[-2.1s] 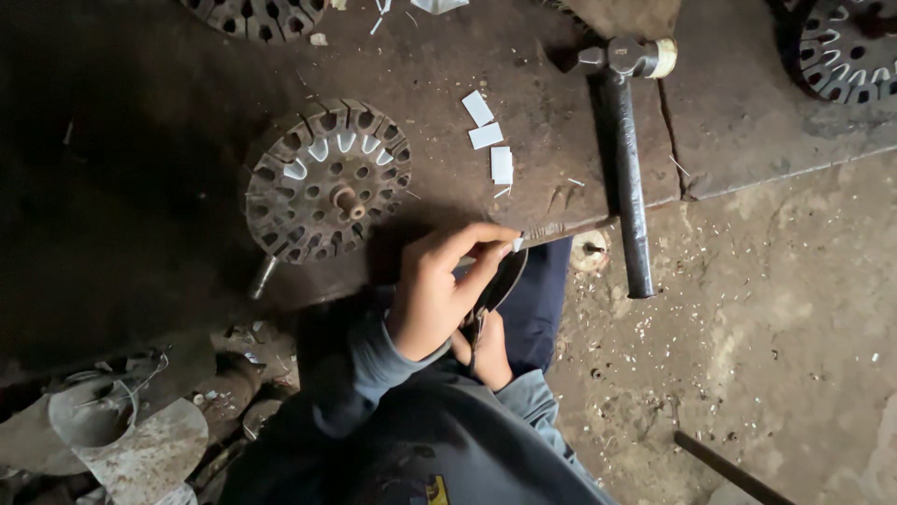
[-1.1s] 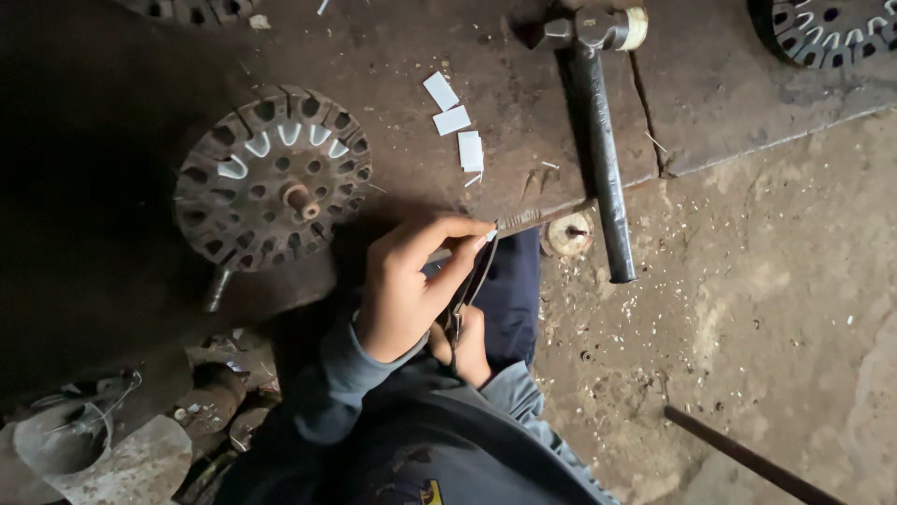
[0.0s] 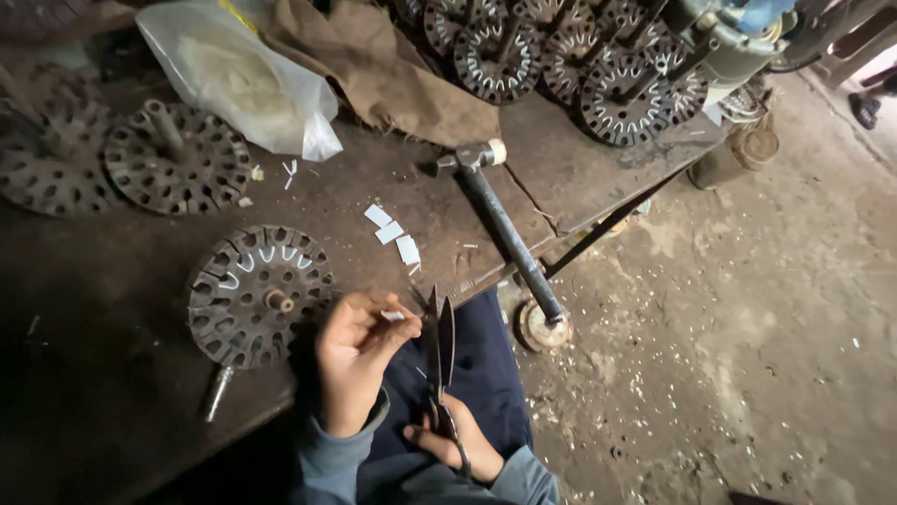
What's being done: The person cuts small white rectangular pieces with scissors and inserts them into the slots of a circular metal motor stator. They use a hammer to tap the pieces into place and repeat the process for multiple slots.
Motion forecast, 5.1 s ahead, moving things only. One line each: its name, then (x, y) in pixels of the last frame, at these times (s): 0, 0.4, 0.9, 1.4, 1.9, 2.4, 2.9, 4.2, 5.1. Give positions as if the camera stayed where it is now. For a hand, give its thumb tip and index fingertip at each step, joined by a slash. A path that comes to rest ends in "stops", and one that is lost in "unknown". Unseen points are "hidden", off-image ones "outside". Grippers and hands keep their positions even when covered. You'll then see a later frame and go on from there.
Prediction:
large metal scissors: (439, 382) (434, 389) (427, 390) (436, 391) (434, 397) (436, 401) (438, 405) (444, 405) (436, 387)
small white rectangular piece: (394, 316) (393, 317) (408, 311) (420, 324) (420, 321) (421, 333) (421, 337) (422, 336) (381, 332)
left hand: (409, 324)/(394, 306) (406, 320)/(406, 311) (401, 312)/(405, 294) (410, 331)/(410, 312) (409, 329)/(408, 309) (410, 336)/(408, 320) (414, 339)/(414, 326) (419, 348)/(417, 335) (383, 341)/(358, 321)
right hand: (406, 434)/(425, 425) (405, 451)/(421, 436) (400, 461)/(418, 444) (404, 442)/(431, 447) (405, 448)/(430, 444) (409, 455)/(436, 448) (412, 452)/(441, 447) (412, 444)/(434, 447) (412, 440)/(432, 433)

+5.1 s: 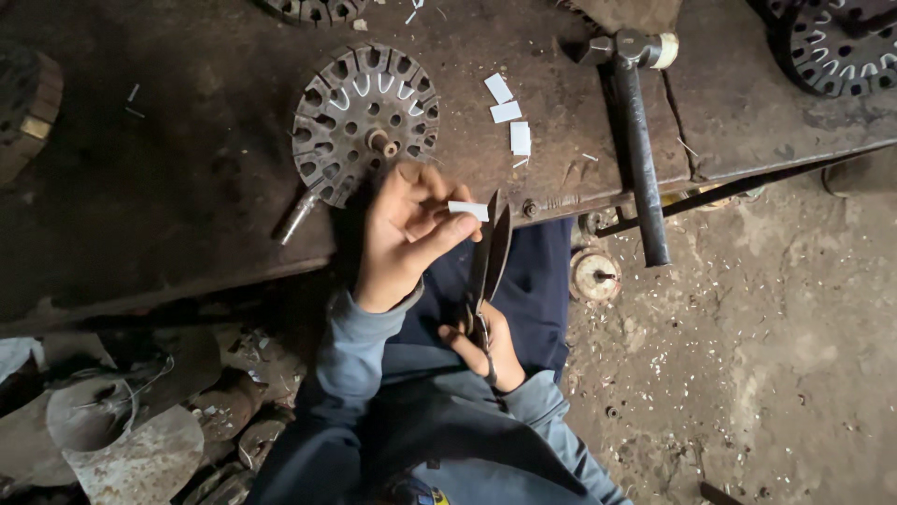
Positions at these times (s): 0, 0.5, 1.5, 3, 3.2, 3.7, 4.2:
large metal scissors: (481, 292) (480, 302) (463, 353) (455, 369) stops
round slotted motor stator with shaft: (366, 126) (366, 126) (366, 126) (366, 126) (366, 126) (366, 126) (344, 135)
small white rectangular piece: (469, 210) (494, 218) hidden (478, 281) (471, 288) (386, 276) hidden
left hand: (468, 222)/(449, 190) (486, 226)/(481, 208) (371, 282)/(356, 261) (458, 315)/(454, 315) (456, 319)/(446, 323) (357, 306)/(350, 302) (283, 168)/(242, 112)
right hand: (442, 331)/(464, 332) (440, 342)/(463, 339) (519, 393)/(512, 369) (477, 311)/(474, 299) (476, 323)/(478, 318) (385, 348)/(390, 337) (294, 150)/(272, 124)

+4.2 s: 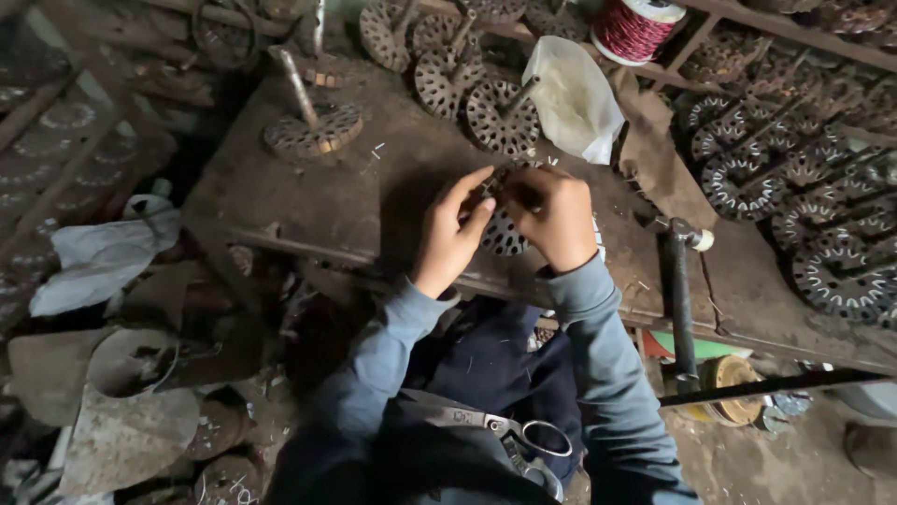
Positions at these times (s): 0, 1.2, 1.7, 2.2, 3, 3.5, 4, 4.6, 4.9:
large metal scissors: (493, 424) (493, 424) (493, 424) (486, 436) (504, 458) (561, 362) (550, 354) stops
round slotted motor stator with shaft: (505, 210) (506, 210) (518, 206) stops
small white rectangular piece: (600, 258) (600, 258) (600, 258) (600, 258) (610, 251) (566, 289) (569, 300) stops
left hand: (492, 202)/(488, 170) (498, 198)/(487, 175) (500, 194)/(485, 168) (609, 283)/(614, 249) (612, 263)/(620, 252) (568, 291)/(571, 282) (557, 295)/(561, 290) (576, 292)/(570, 287) (569, 290)/(570, 280)
right hand: (511, 192)/(510, 176) (511, 189)/(517, 160) (552, 222)/(558, 196) (526, 465)/(517, 435) outside/(546, 464) (535, 414)/(543, 386) (512, 362)/(534, 340) (516, 363)/(520, 366) (516, 366)/(524, 370)

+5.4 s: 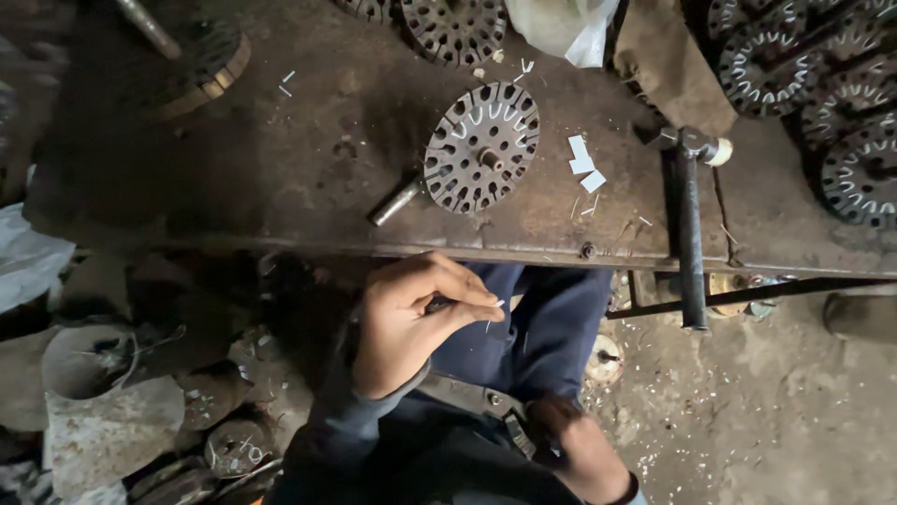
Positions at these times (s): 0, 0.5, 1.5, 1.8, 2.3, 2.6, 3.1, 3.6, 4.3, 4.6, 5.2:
large metal scissors: (493, 403) (486, 397) (474, 372) (516, 378) (521, 376) (535, 377) (542, 375) (544, 370) (542, 364) (541, 362) (521, 368)
small white rectangular piece: (498, 303) (479, 291) (528, 266) (563, 307) (580, 283) (599, 288) (603, 308) (614, 295) (579, 289) (594, 293) (544, 256)
left hand: (496, 311)/(485, 302) (472, 307)/(465, 291) (525, 264)/(533, 243) (558, 296)/(566, 278) (581, 270)/(585, 263) (586, 291)/(589, 274) (583, 308)/(584, 286) (600, 302)/(607, 287) (587, 303)/(593, 275) (581, 293)/(582, 281) (549, 267)/(542, 249)
right hand: (538, 453)/(529, 407) (526, 447)/(519, 411) (479, 461)/(465, 411) (488, 435)/(493, 415) (488, 423)/(496, 412) (496, 421)/(507, 412) (498, 412)/(515, 425) (501, 404)/(504, 407) (505, 398)/(510, 418) (515, 408)/(510, 399) (494, 419)/(497, 403)

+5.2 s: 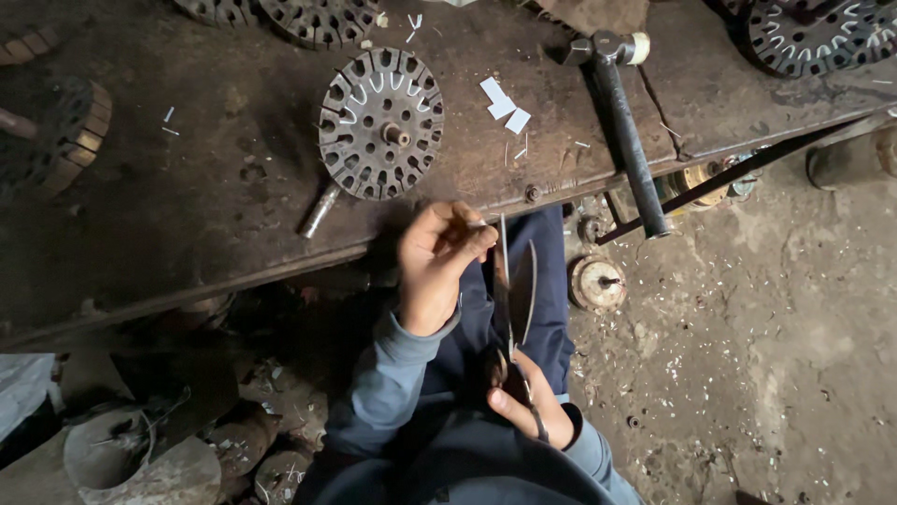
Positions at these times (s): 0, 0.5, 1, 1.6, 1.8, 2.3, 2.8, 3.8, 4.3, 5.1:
large metal scissors: (510, 334) (518, 327) (513, 343) (520, 336) (501, 347) (485, 356) stops
round slotted motor stator with shaft: (381, 123) (381, 123) (381, 123) (381, 123) (381, 123) (381, 123) (381, 123) (336, 139) (346, 137) (355, 139)
small white rectangular piece: (346, 115) (346, 115) (346, 115) (346, 115) (346, 115) (346, 115) (346, 115) (331, 122) (322, 125) (326, 128)
small white rectangular piece: (479, 224) (469, 226) (512, 254) (515, 247) (443, 233) (509, 273) (480, 272) (376, 200) (310, 155) (314, 154)
left hand: (490, 233)/(478, 217) (485, 235)/(476, 222) (507, 258)/(517, 233) (507, 243)/(499, 232) (440, 239)/(427, 227) (497, 283)/(496, 270) (470, 281)/(468, 276) (298, 189)/(253, 152) (341, 174)/(287, 144) (330, 157)/(300, 134)
right hand: (489, 394)/(491, 376) (498, 384)/(498, 383) (486, 407)/(493, 392) (487, 380)/(510, 395) (506, 384)/(523, 382) (523, 338)/(517, 314) (496, 281)/(492, 269) (334, 179)/(309, 152) (407, 202)/(400, 149) (513, 251)/(510, 230)

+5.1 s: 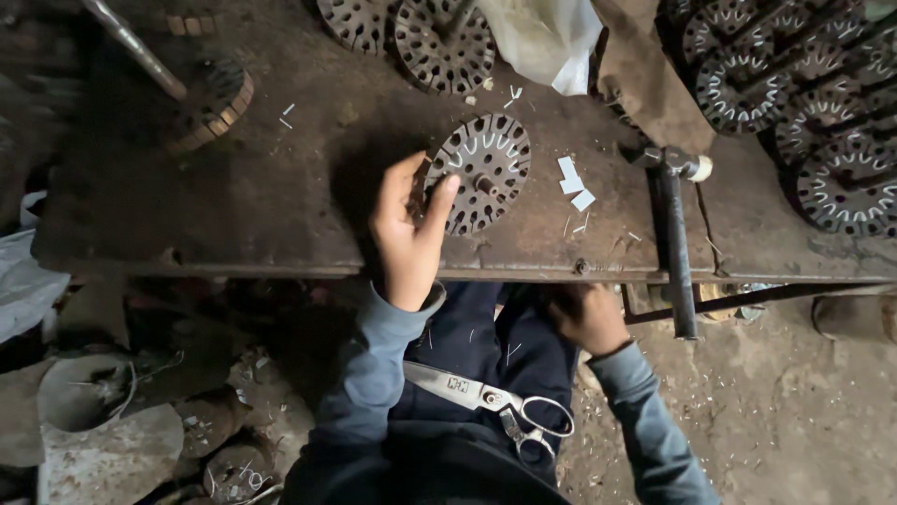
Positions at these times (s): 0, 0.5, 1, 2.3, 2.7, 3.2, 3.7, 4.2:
large metal scissors: (489, 397) (489, 397) (489, 397) (489, 397) (508, 410) (533, 449) (532, 359) (523, 358)
small white rectangular piece: (570, 185) (570, 185) (583, 180) (504, 300) (439, 297) (418, 290) (517, 294) (518, 294)
left hand: (451, 185)/(431, 159) (555, 267)/(558, 245) (583, 205)/(586, 197) (496, 301)/(501, 288) (441, 306)/(439, 288) (419, 297)/(418, 278) (513, 301)/(514, 285) (512, 304)/(507, 292)
right hand: (550, 308)/(552, 288) (546, 310)/(556, 286) (559, 305)/(570, 290) (587, 367)/(582, 351) (549, 454)/(550, 414) (556, 504)/(563, 488) (526, 421)/(525, 383) (499, 405)/(510, 351)

